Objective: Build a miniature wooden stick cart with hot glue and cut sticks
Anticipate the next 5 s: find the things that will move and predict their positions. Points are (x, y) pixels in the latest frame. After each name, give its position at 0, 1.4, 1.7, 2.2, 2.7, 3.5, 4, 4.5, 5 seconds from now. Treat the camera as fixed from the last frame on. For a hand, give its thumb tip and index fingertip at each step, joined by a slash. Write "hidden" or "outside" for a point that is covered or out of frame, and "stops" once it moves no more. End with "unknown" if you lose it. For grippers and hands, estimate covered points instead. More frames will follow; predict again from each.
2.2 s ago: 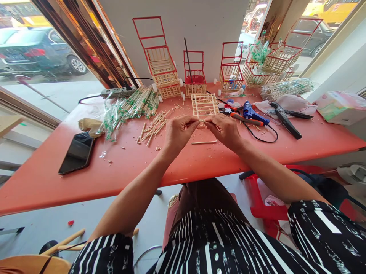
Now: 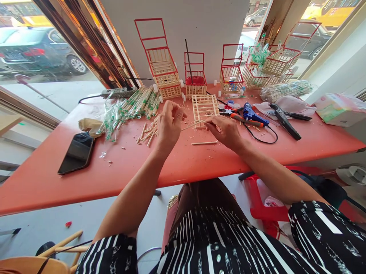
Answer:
left hand: (183, 105)/(182, 114) (198, 124)/(200, 126) (199, 124)/(200, 126) (199, 125)/(199, 128) (199, 124)/(201, 124) (200, 125)/(203, 127) (199, 124)/(202, 125) (199, 125)/(201, 126) (199, 126)/(200, 128)

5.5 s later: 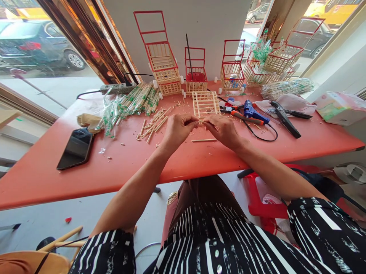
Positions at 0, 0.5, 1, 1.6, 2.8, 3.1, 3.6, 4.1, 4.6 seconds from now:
left hand: (199, 123)/(201, 125) (198, 122)/(203, 121) (197, 123)/(201, 116) (198, 123)/(201, 122) (201, 124)/(203, 125) (201, 124)/(203, 126) (198, 123)/(201, 125) stops

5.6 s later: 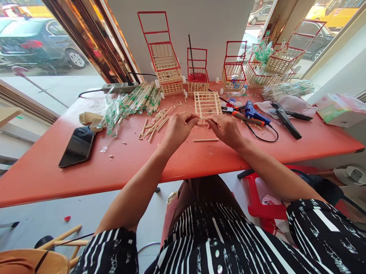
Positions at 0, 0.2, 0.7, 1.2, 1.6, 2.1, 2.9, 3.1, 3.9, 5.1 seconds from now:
angled glued wooden stick piece: (202, 119) (202, 120) (209, 128) (199, 118) (201, 119) (207, 121) (206, 125) (206, 126) (206, 129) (205, 132)
angled glued wooden stick piece: (206, 140) (206, 140) (206, 140) (206, 140) (208, 136) (209, 126) (205, 131) (205, 132) (205, 133) (205, 136)
left hand: (198, 119)/(201, 121) (198, 121)/(201, 123) (206, 128)/(206, 131) (203, 118)/(199, 119) (203, 119)/(200, 120) (208, 122)/(204, 123) (215, 127)/(206, 129) (214, 128)/(207, 130) (213, 129)/(208, 131) (215, 132)/(207, 132)
right hand: (205, 120)/(206, 126) (205, 121)/(205, 126) (229, 100)/(221, 109) (221, 134)/(218, 133) (217, 138)/(220, 140) (214, 126)/(214, 128) (214, 128)/(214, 129) (214, 128)/(214, 129) (215, 127)/(215, 128) (217, 128)/(212, 121)

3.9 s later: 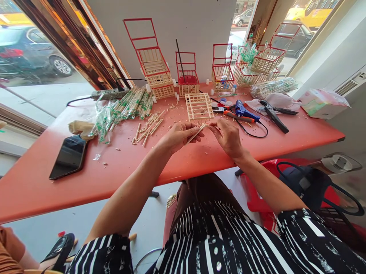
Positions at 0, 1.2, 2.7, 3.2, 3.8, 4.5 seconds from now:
angled glued wooden stick piece: (198, 129) (197, 132) (193, 137) (191, 135) (196, 123) (194, 113)
angled glued wooden stick piece: (197, 133) (197, 136) (199, 137) (199, 136) (202, 146) (201, 146)
left hand: (205, 129)/(200, 131) (206, 131)/(200, 132) (207, 130)/(202, 132) (206, 129)/(199, 130) (201, 124)/(196, 128) (196, 115)/(192, 116)
right hand: (207, 127)/(207, 127) (209, 127)/(204, 121) (210, 128)/(203, 123) (210, 127)/(203, 122) (210, 139)/(211, 139) (208, 98)/(212, 112)

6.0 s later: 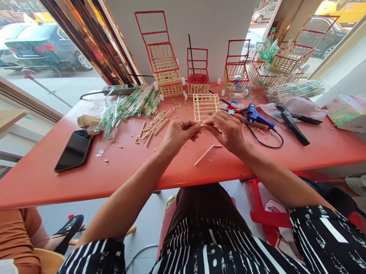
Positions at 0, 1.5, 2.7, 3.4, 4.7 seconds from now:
right hand: (202, 126)/(203, 128) (204, 123)/(203, 123) (201, 124)/(206, 128) (208, 118)/(208, 125) (208, 119)/(209, 130)

